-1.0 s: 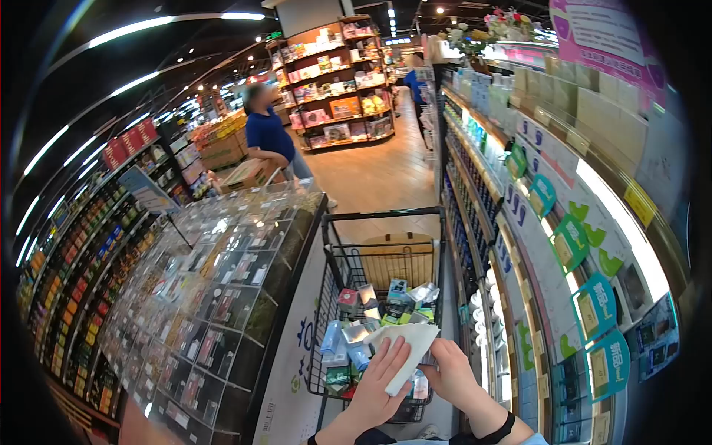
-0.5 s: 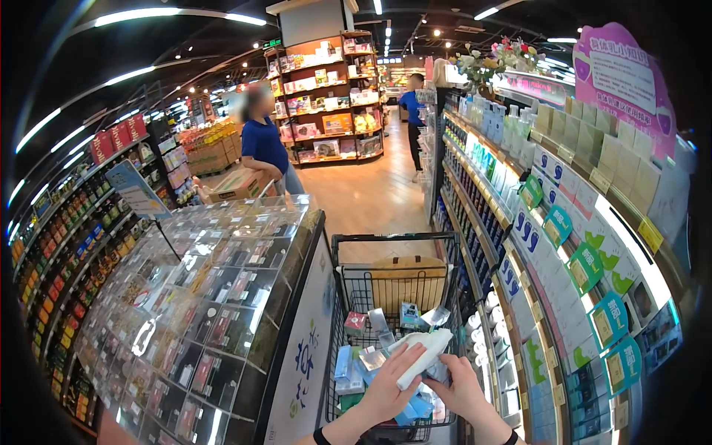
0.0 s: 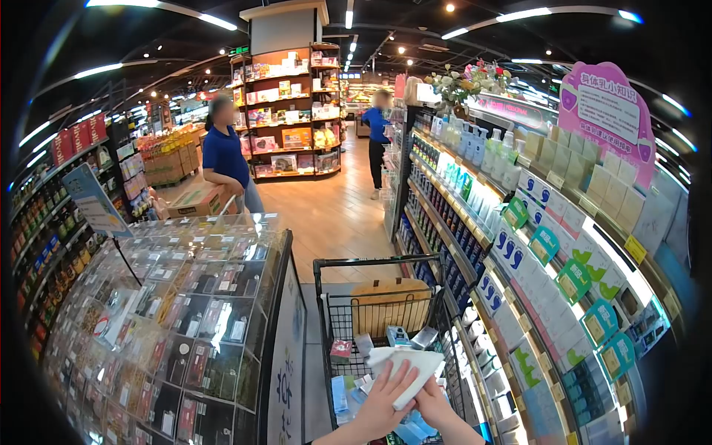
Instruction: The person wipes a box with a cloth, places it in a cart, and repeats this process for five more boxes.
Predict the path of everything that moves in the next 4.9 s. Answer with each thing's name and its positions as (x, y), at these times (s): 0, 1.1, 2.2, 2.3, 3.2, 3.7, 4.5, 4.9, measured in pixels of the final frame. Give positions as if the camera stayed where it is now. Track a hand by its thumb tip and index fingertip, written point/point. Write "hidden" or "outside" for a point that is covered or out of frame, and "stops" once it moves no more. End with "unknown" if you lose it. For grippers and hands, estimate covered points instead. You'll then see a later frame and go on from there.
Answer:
white cloth: (407, 370) (415, 400) (424, 370) (423, 371) (421, 415) (405, 400) (431, 387) (423, 389)
teal and silver box: hidden (437, 367) (460, 359) (457, 360) (446, 392) (456, 380) (467, 364) (456, 372)
left hand: (412, 396)/(412, 369) (393, 378)/(412, 379) (427, 390)/(425, 385) (426, 388)/(422, 380) (405, 389)/(416, 389) (394, 390)/(402, 388) (435, 401)/(429, 400) (407, 380)/(421, 376)
right hand: (410, 384)/(414, 369) (439, 382)/(448, 350) (474, 359)/(474, 338) (473, 359)/(471, 341) (449, 401)/(453, 378) (454, 392)/(462, 372) (466, 366)/(474, 352) (449, 389)/(462, 355)

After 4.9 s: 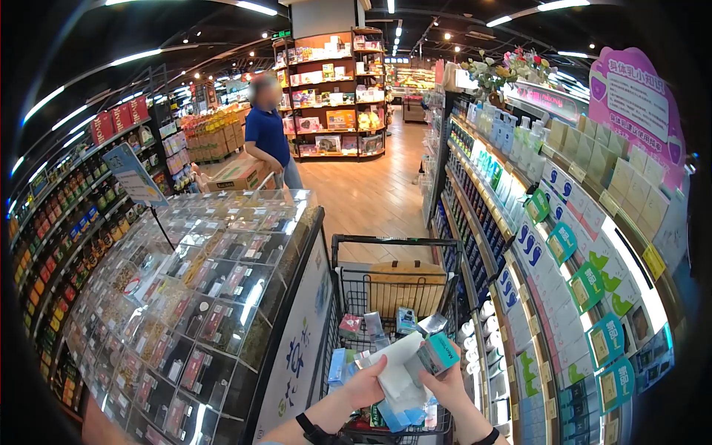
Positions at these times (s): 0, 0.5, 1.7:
white cloth: (399, 369) (384, 336) (385, 344)
teal and silver box: (432, 358) (426, 363) (397, 375)
left hand: (384, 357)/(402, 356) (383, 353)/(388, 345) (382, 365)/(382, 357)
right hand: (420, 374)/(442, 343) (424, 367)/(431, 349) (394, 383)/(404, 359)

